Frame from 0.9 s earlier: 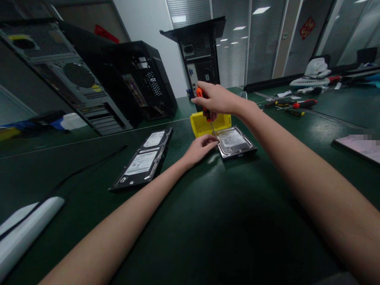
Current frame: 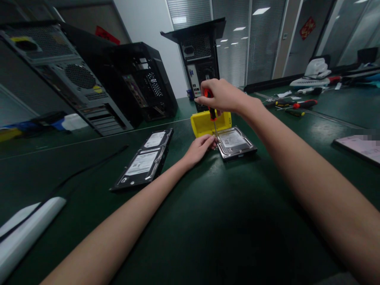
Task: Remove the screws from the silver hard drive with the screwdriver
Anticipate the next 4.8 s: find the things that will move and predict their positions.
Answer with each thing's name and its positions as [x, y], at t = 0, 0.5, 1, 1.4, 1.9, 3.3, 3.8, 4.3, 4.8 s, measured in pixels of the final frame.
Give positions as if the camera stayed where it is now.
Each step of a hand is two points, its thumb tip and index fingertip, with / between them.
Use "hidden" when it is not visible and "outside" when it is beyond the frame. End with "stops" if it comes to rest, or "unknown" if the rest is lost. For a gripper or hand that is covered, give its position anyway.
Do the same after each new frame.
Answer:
right hand: [199, 101]/[204, 99] [201, 101]/[205, 101] [198, 103]/[207, 102] [202, 92]/[209, 100] [192, 96]/[200, 105] [189, 99]/[197, 105] stops

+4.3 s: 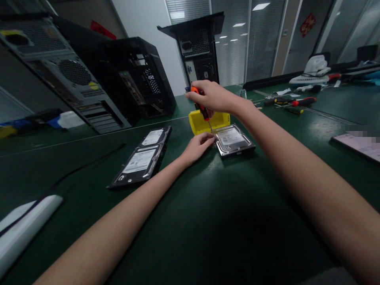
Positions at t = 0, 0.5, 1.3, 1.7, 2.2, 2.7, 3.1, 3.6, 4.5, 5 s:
right hand: [185, 95]/[195, 101] [186, 95]/[194, 100] [188, 98]/[194, 99] [186, 98]/[193, 100] [187, 99]/[193, 99] [187, 98]/[191, 98] [186, 99]/[190, 99] [188, 102]/[192, 98] stops

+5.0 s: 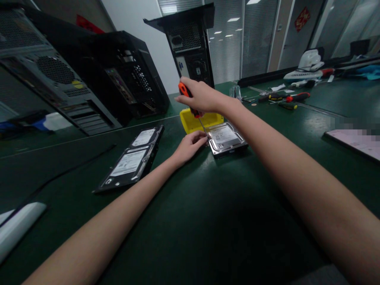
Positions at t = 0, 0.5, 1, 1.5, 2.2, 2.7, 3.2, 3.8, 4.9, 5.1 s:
left hand: [208, 139]/[210, 139] [208, 139]/[209, 139] [208, 138]/[210, 139] [208, 138]/[209, 139] [208, 139]/[210, 139] [208, 139]/[209, 139] [208, 139]/[210, 139] [208, 139]/[209, 139] [207, 136]/[209, 141] [203, 132]/[208, 140]
right hand: [177, 99]/[182, 95] [176, 98]/[182, 95] [177, 96]/[181, 93] [179, 96]/[182, 93] [178, 96]/[183, 92] [180, 95]/[184, 93] [178, 100]/[181, 92] [179, 100]/[179, 92] [181, 100]/[183, 90] [177, 88]/[182, 93]

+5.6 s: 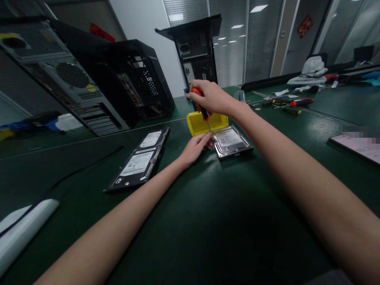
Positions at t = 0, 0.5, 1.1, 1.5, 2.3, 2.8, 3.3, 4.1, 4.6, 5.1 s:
left hand: [211, 135]/[215, 143] [212, 136]/[215, 143] [214, 138]/[216, 142] [215, 139]/[216, 142] [216, 140]/[216, 142] [215, 141]/[216, 142] stops
right hand: [188, 95]/[192, 98] [191, 99]/[194, 95] [187, 102]/[187, 95] [192, 99]/[190, 97] [192, 100]/[190, 98] [193, 100]/[193, 98] [188, 104]/[192, 100] [193, 101]/[194, 99] [193, 102]/[193, 99] [187, 106]/[186, 99]

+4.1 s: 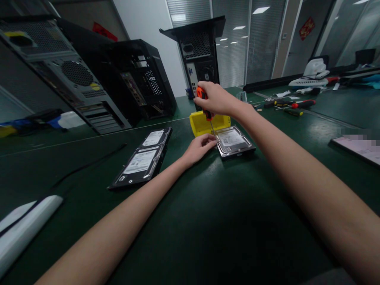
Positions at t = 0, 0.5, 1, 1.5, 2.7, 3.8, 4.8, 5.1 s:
red and black screwdriver: [207, 113] [207, 114] [203, 114] [208, 113] [207, 113] [207, 114] [204, 116] [195, 120]
right hand: [198, 101]/[198, 99] [197, 101]/[197, 98] [191, 105]/[190, 98] [195, 100]/[199, 98] [195, 98]/[198, 98] [194, 99]/[196, 97] [190, 104]/[192, 98] [179, 114]/[179, 107]

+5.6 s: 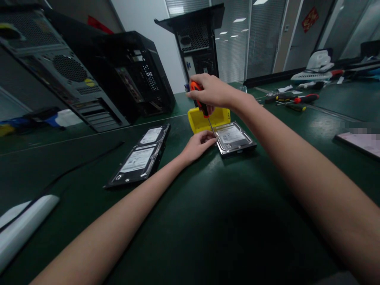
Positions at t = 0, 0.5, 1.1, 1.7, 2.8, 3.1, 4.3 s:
right hand: [188, 95]/[192, 96] [190, 94]/[192, 94] [192, 83]/[198, 93] [189, 85]/[193, 96] [189, 86]/[192, 94] [187, 87]/[191, 94] [189, 92]/[192, 92]

